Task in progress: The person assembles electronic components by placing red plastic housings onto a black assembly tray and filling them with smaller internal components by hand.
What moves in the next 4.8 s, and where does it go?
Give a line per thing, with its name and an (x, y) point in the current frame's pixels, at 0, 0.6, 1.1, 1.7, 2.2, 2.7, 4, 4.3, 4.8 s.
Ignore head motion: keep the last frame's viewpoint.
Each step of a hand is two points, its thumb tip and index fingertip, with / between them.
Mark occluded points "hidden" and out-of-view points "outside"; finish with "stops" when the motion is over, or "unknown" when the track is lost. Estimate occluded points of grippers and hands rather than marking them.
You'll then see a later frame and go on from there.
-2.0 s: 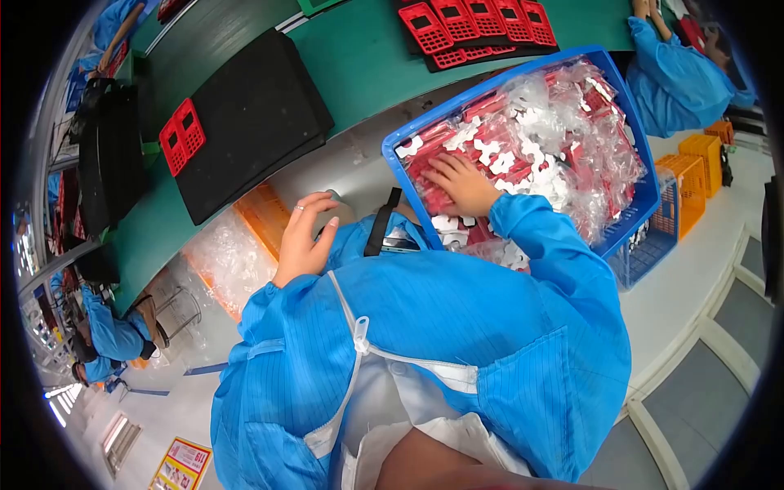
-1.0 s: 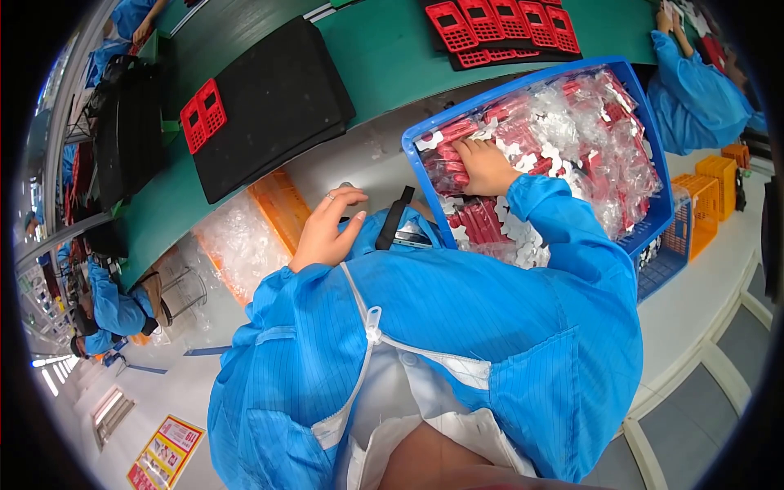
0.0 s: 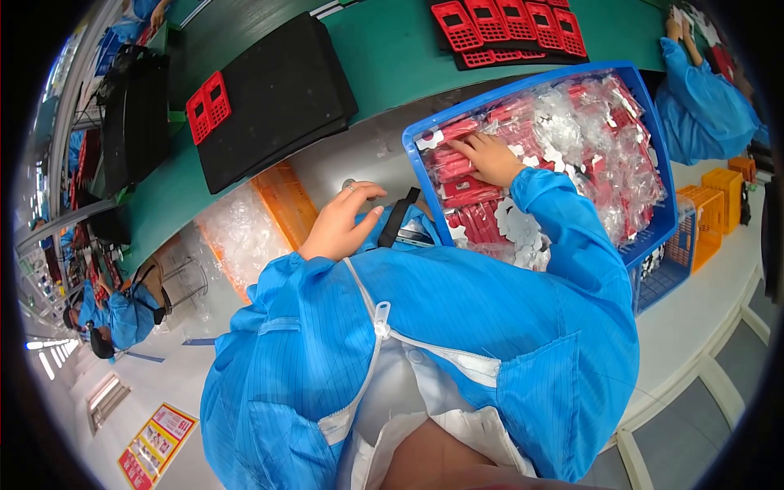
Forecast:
red plastic housing: (453, 163) (484, 145) (462, 217) (432, 179) (439, 155) (439, 163) (449, 223) (448, 231) (442, 226)
left hand: (379, 210)/(382, 194) (487, 172)/(463, 102) (454, 157)/(487, 159) (415, 139)/(448, 143) (414, 105)/(459, 112) (417, 124)/(452, 127) (456, 251)/(462, 210) (460, 253)/(461, 210) (451, 252)/(459, 206)
right hand: (474, 171)/(454, 141) (467, 187)/(509, 133) (520, 147)/(516, 139) (505, 188)/(514, 167) (473, 219)/(495, 233) (591, 147)/(595, 169) (492, 169)/(498, 184) (481, 191)/(500, 211) (474, 180)/(481, 189)

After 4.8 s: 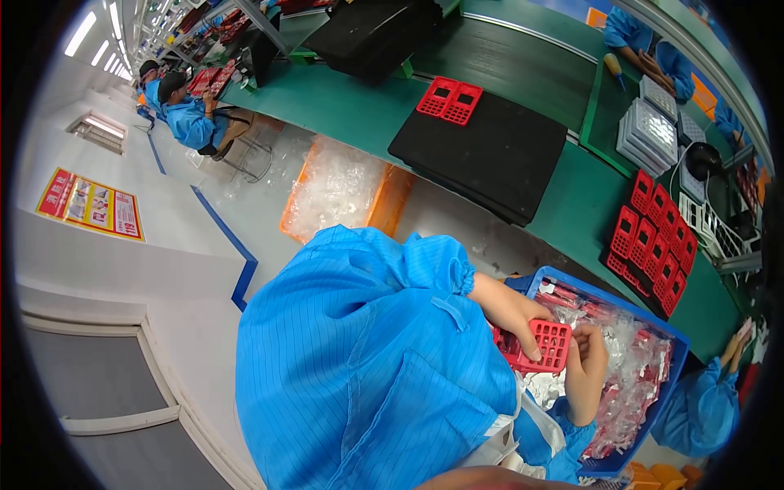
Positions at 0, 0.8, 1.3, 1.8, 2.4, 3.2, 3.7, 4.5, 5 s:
red plastic housing: hidden hidden hidden hidden hidden (504, 132) (492, 113) stops
red plastic housing: hidden hidden hidden hidden hidden (526, 137) (546, 153) (516, 125) (516, 125)
red plastic housing: hidden hidden hidden hidden hidden (447, 157) (408, 97) (454, 111) (558, 146)
red plastic housing: (534, 344) (530, 354) (540, 304) (559, 257) (557, 251) (451, 173) (411, 110) (457, 133) (467, 131)
left hand: (537, 363)/(547, 341) (520, 371)/(531, 350) (558, 310)/(563, 298) (565, 229)/(575, 242) (557, 221)/(569, 235) (455, 151)/(464, 160) (411, 95)/(416, 98) (449, 112)/(460, 112) (450, 135)/(452, 126)
right hand: (578, 335)/(573, 343) (594, 350)/(589, 363) (605, 336)/(598, 314) (561, 320)/(552, 333) (575, 356)/(561, 359) (494, 152)/(533, 138) (557, 152)/(553, 151) (491, 127)/(483, 123) (560, 151)/(571, 151)

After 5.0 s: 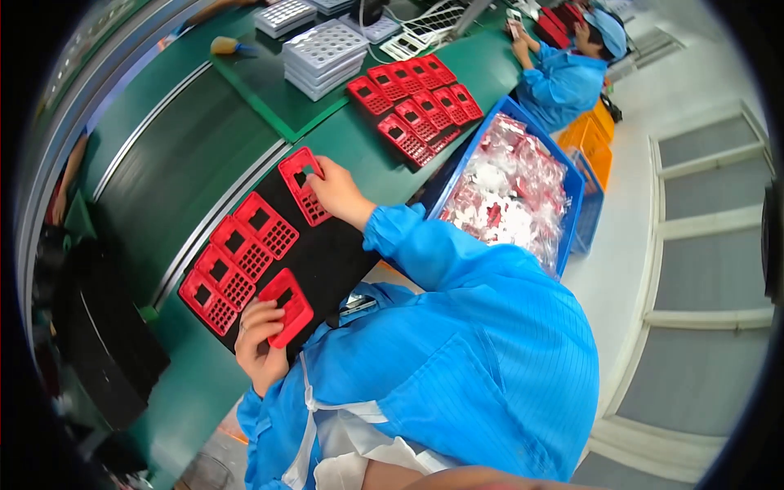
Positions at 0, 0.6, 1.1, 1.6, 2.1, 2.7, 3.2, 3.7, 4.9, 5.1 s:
red plastic housing: (306, 185) (292, 197) stops
red plastic housing: (284, 306) (269, 346) (261, 349) (255, 349) stops
red plastic housing: hidden hidden hidden hidden (463, 243) (492, 248) (484, 247) (512, 222) (430, 206) (425, 242)
left hand: (290, 330)/(280, 326) (271, 369)/(275, 364) (264, 376)/(272, 369) (252, 363)/(256, 358) (327, 316)/(336, 311) (492, 251)/(481, 243) (492, 251)/(482, 236) (467, 267)/(457, 245) (435, 207)/(419, 204) (425, 234)/(414, 231)
right hand: (307, 181)/(309, 166) (317, 206)/(313, 185) (320, 196)/(313, 181) (364, 226)/(363, 210) (453, 251)/(469, 250) (512, 217)/(506, 222) (487, 226)/(470, 226) (529, 206)/(528, 203) (475, 246)/(481, 237) (442, 275)/(434, 234)

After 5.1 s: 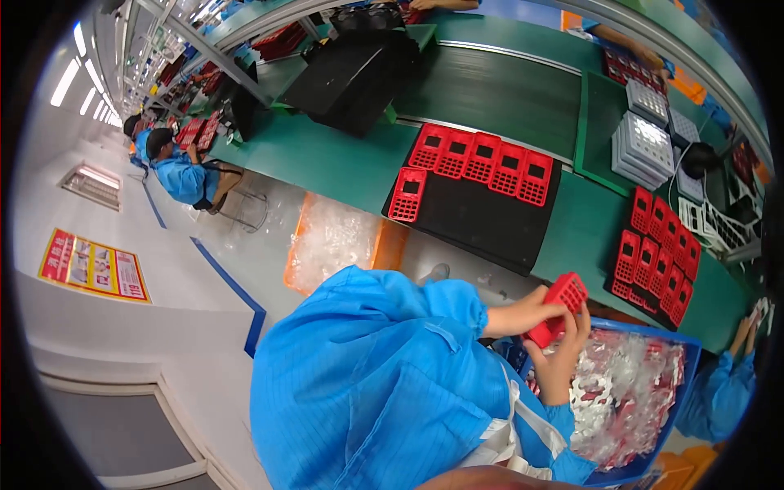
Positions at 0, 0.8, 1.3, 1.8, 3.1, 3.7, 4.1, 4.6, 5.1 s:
red plastic housing: (555, 309) (445, 208) (437, 208) (434, 200) stops
red plastic housing: hidden (501, 221) (465, 214) (461, 208) stops
red plastic housing: hidden hidden hidden (547, 386) (595, 412) (578, 405) (606, 363) (611, 368) (577, 299)
left hand: (564, 301)/(559, 298) (434, 252)/(450, 214) (415, 243)/(430, 217) (464, 270)/(484, 252) (567, 404)/(576, 389) (557, 392)/(570, 379) (585, 356)/(588, 350) (588, 358)/(589, 346) (554, 291)/(553, 296)
right hand: (529, 340)/(566, 309) (499, 254)/(518, 214) (448, 253)/(464, 222) (520, 397)/(549, 388) (604, 400)/(599, 398) (583, 394)/(571, 389) (579, 390)/(573, 388) (576, 392)/(562, 392) (579, 404)/(586, 406)

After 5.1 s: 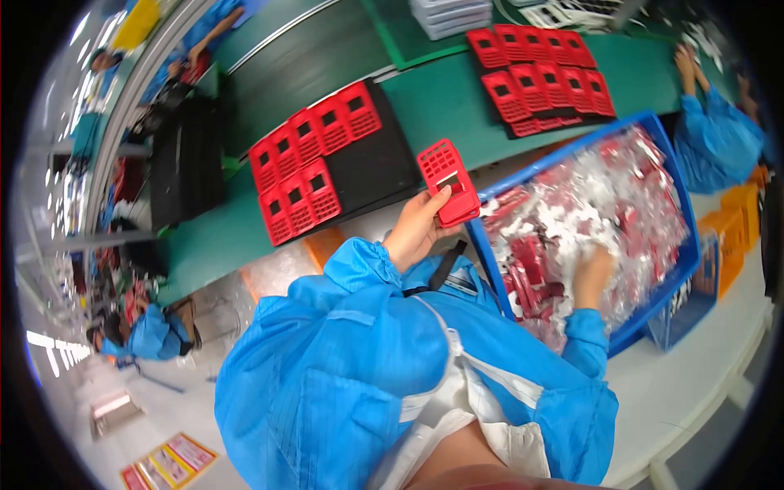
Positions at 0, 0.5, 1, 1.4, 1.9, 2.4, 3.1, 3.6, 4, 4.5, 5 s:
black assembly tray: (333, 162) (333, 162) (333, 162) (333, 162) (330, 164) (335, 162) (518, 73) (540, 70) stops
red plastic housing: (265, 165) (265, 165) (265, 165) (265, 165) (265, 166) (267, 162) (456, 46) (486, 45) stops
red plastic housing: (285, 151) (285, 151) (285, 151) (285, 151) (287, 153) (291, 150) (485, 47) (512, 43) stops
red plastic housing: (307, 136) (307, 136) (307, 136) (307, 136) (310, 136) (315, 135) (511, 43) (534, 42) stops
red plastic housing: (332, 125) (332, 125) (332, 125) (332, 125) (337, 122) (340, 121) (536, 40) (556, 43) stops
red plastic housing: (359, 111) (359, 111) (359, 111) (359, 111) (365, 109) (367, 104) (562, 36) (578, 45) stops
red plastic housing: (276, 214) (276, 214) (276, 214) (276, 214) (283, 215) (288, 214) (477, 107) (503, 89) stops
red plastic housing: (298, 202) (298, 202) (298, 202) (298, 202) (306, 204) (312, 202) (507, 102) (530, 86) stops
red plastic housing: (321, 190) (321, 190) (321, 190) (321, 190) (333, 189) (342, 190) (535, 99) (555, 84) stops
red plastic housing: (450, 183) (366, 200) (341, 185) (346, 178) (356, 177) (360, 177) (560, 88) (577, 86) stops
red plastic housing: hidden (378, 190) (388, 156) (386, 167) (386, 164) (391, 161) (588, 85) (599, 89) stops
left hand: (445, 186)/(454, 188) (369, 202)/(369, 187) (364, 202)/(325, 161) (364, 216)/(359, 184) (273, 196)/(268, 193) (264, 199)/(270, 189) (447, 79)/(443, 70) (462, 77)/(479, 83) (131, 318)/(132, 317) (183, 452)/(179, 453) outside
right hand: (576, 250)/(585, 248) (398, 238)/(394, 202) (396, 140)/(407, 132) (403, 205)/(394, 186) (415, 158)/(426, 145) (436, 139)/(437, 136) (606, 85)/(605, 82) (570, 140)/(571, 136) (509, 229)/(511, 224) (537, 286)/(556, 277) (516, 298)/(538, 279)

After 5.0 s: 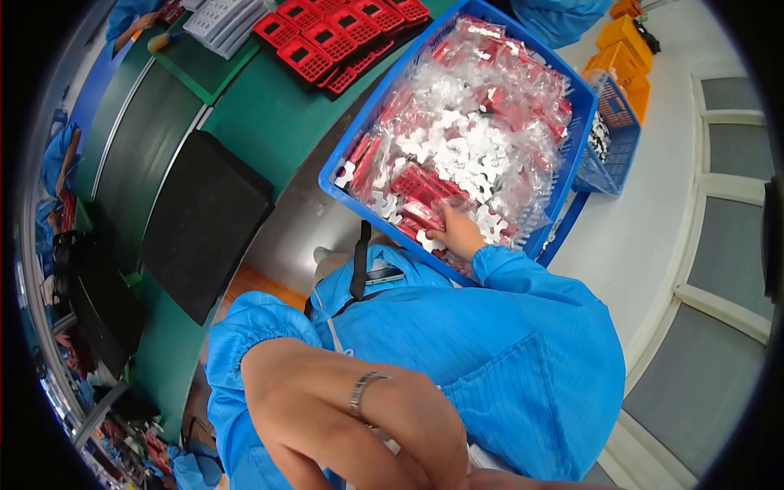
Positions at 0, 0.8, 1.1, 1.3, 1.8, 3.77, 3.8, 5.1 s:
bundle of red plastic housings: (424, 187) (410, 188) (437, 177) (453, 172) (408, 205) (355, 299) (353, 298) (336, 191)
left hand: outside outside (298, 472)/(318, 457) (390, 205)/(374, 153) (394, 181)/(420, 177) (379, 287)/(370, 232) (380, 290)/(371, 234) (311, 174)/(329, 159)
right hand: (432, 235)/(443, 206) (409, 213)/(423, 182) (440, 198)/(454, 181) (449, 191)/(455, 165) (472, 164)/(484, 155) (376, 253)/(400, 242) (376, 258)/(402, 246) (379, 220)/(379, 232)

